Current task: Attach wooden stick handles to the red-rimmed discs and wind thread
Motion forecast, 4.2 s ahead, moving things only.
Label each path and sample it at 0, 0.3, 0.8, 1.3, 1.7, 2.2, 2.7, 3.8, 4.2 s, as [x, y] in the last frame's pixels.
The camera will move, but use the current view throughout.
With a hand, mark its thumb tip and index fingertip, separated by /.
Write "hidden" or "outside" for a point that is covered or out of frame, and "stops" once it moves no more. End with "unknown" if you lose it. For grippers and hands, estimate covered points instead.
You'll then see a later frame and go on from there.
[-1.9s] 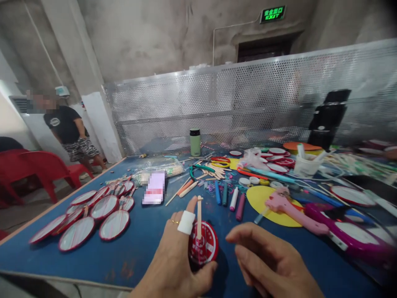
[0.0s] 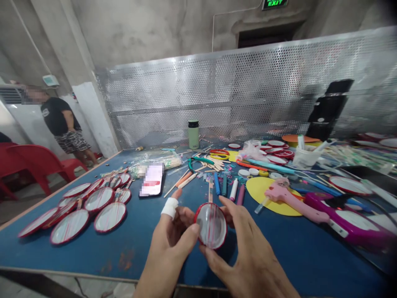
red-rimmed disc with wooden stick handle: [211, 226] [211, 227] [209, 229] [210, 230] [209, 231] [209, 232] [214, 244] [221, 259] [214, 241]
left hand: [198, 219]/[178, 189] [192, 215]/[180, 193] [194, 215]/[182, 194] [194, 215]/[180, 193] [195, 216]/[181, 194] [193, 216]/[180, 195] [198, 220]/[186, 196] [205, 227]/[192, 197] [201, 219]/[187, 197]
right hand: [212, 237]/[221, 198] [212, 237]/[217, 199] [210, 241]/[214, 202] [210, 243]/[216, 206] [209, 245]/[215, 207] [208, 250]/[216, 208] [240, 214]/[240, 204] [242, 208]/[234, 211] [237, 215]/[232, 219]

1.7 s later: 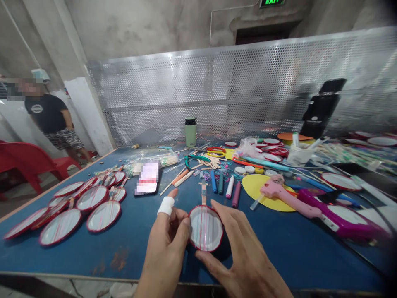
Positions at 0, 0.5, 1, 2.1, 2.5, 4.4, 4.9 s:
red-rimmed disc with wooden stick handle: [205, 228] [205, 229] [209, 241] [215, 256] [208, 238] [56, 195] [58, 196]
left hand: [191, 213]/[177, 192] [189, 213]/[176, 192] [194, 218]/[182, 194] [201, 225]/[188, 195] [197, 217]/[183, 194] [38, 189]/[41, 177] unknown
right hand: [205, 242]/[212, 204] [204, 247]/[212, 205] [236, 211]/[236, 201] [239, 204]/[231, 207] [233, 212]/[228, 216] [230, 223]/[230, 215] [229, 222]/[227, 216]

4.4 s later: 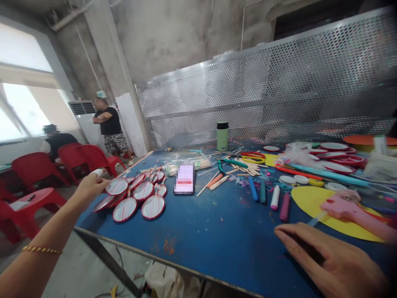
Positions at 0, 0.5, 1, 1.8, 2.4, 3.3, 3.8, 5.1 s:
red-rimmed white disc: hidden hidden hidden hidden hidden hidden [364, 162] [256, 182]
right hand: [279, 240]/[277, 230] [279, 238]/[275, 232] [281, 235]/[275, 235] [284, 238]/[277, 240] [285, 241]/[277, 241] [288, 246]/[280, 246] [282, 243]/[288, 253] [260, 187]/[253, 186]

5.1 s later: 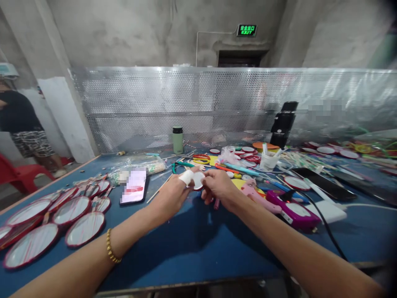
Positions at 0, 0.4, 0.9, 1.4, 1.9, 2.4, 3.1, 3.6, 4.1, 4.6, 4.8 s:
red-rimmed white disc: [197, 180] [193, 179] [188, 178] [174, 180] [175, 180] [175, 184] [178, 192] [180, 194] [182, 195] [178, 200] [183, 202]
left hand: [191, 185]/[197, 179] [177, 180]/[180, 166] [178, 176]/[176, 160] [165, 179]/[167, 168] [164, 179]/[166, 171] [165, 181]/[167, 174] [167, 188]/[170, 184] [170, 189]/[174, 179] [170, 191]/[175, 186] [174, 189]/[179, 177] [182, 192]/[185, 176]
right hand: [200, 183]/[195, 183] [201, 176]/[198, 176] [194, 176]/[191, 178] [199, 173]/[199, 176] [203, 189]/[202, 183] [196, 184]/[199, 186] [198, 180]/[200, 185] [195, 182]/[199, 185] [196, 181]/[198, 185] [190, 178]/[191, 182] [192, 178]/[194, 183]

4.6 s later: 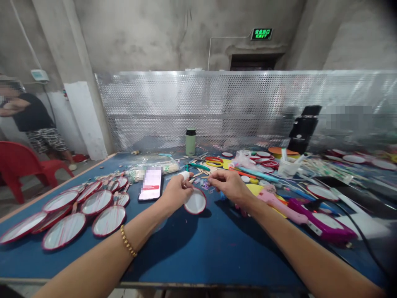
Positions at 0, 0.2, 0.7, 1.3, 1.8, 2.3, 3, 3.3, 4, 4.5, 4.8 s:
red-rimmed white disc: [195, 201] [201, 204] [209, 206] [208, 209] [203, 208] [215, 229] [197, 197] [194, 198] [197, 204] [193, 201] [186, 192]
left hand: [191, 190]/[195, 178] [201, 194]/[202, 178] [208, 195]/[205, 176] [209, 198]/[211, 181] [210, 196]/[210, 179] [224, 209]/[223, 203] [205, 186]/[203, 168] [205, 187]/[205, 171] [209, 193]/[209, 177] [209, 190]/[210, 174] [200, 181]/[202, 165]
right hand: [208, 179]/[209, 184] [210, 180]/[212, 185] [204, 186]/[208, 188] [204, 188]/[209, 193] [205, 189]/[208, 191] [211, 183]/[214, 185] [208, 187]/[211, 189] [209, 192]/[211, 195] [210, 192]/[213, 196] [203, 195]/[209, 198] [210, 188]/[206, 187]

